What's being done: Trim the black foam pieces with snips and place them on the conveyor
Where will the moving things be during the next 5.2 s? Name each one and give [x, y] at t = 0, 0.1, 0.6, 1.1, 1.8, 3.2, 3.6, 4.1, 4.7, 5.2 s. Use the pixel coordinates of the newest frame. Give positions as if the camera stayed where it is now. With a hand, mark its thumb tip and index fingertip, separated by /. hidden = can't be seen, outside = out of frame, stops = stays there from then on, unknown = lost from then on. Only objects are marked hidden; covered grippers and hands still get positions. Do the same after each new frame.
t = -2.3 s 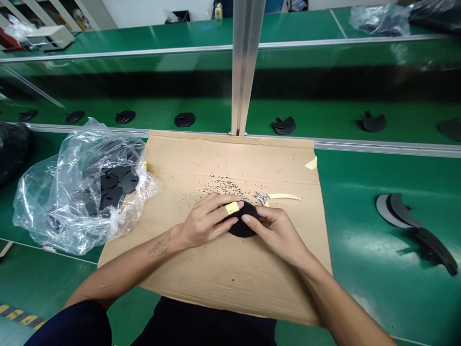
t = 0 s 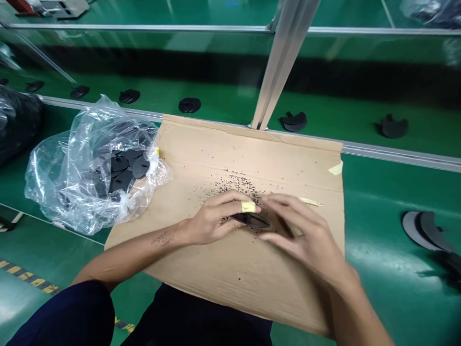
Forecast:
round black foam piece: [250, 219] [243, 209] [239, 209] [239, 215] [234, 208] [246, 219] [245, 224] [246, 226] [246, 226] [245, 221]
snips with pale yellow handles: [288, 203] [288, 203] [280, 216] [279, 222] [279, 219] [288, 235] [276, 224] [274, 226] [275, 228] [282, 224]
left hand: [248, 216]/[262, 209] [248, 212]/[257, 200] [249, 214]/[255, 201] [249, 219]/[257, 208] [245, 214]/[251, 202] [243, 215]/[249, 213] [245, 221]/[249, 213] [246, 225]/[249, 216] [247, 227]/[247, 216] [247, 221]/[249, 213]
right hand: [262, 231]/[259, 202] [271, 220]/[280, 188] [274, 219]/[268, 196] [270, 222]/[264, 201] [269, 218]/[266, 202] [270, 227]/[269, 216] [271, 216]/[265, 206] [273, 216]/[264, 207] stops

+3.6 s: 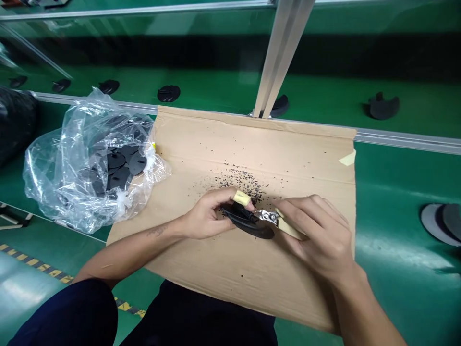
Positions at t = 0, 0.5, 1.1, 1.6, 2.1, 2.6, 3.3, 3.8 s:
round black foam piece: [247, 221] [248, 223] [248, 224] [247, 219] [246, 207] [248, 208] [233, 94] [226, 94]
snips with pale yellow handles: [281, 222] [279, 224] [279, 226] [287, 222] [286, 204] [294, 199] [300, 198] [300, 198]
crescent black foam piece: [278, 106] [278, 106] [278, 106] [278, 106] [278, 106] [278, 106] [278, 106] [271, 85]
left hand: [246, 218]/[251, 210] [248, 223]/[251, 213] [249, 226]/[249, 214] [249, 219]/[252, 211] [243, 206]/[257, 197] [240, 206]/[250, 201] [234, 85]/[232, 87] [262, 95]/[257, 93]
right hand: [275, 213]/[269, 202] [277, 213]/[267, 204] [280, 217]/[271, 205] [279, 216]/[270, 207] [281, 201]/[283, 189] [287, 197]/[294, 190] [295, 194]/[298, 188] [298, 194]/[298, 187]

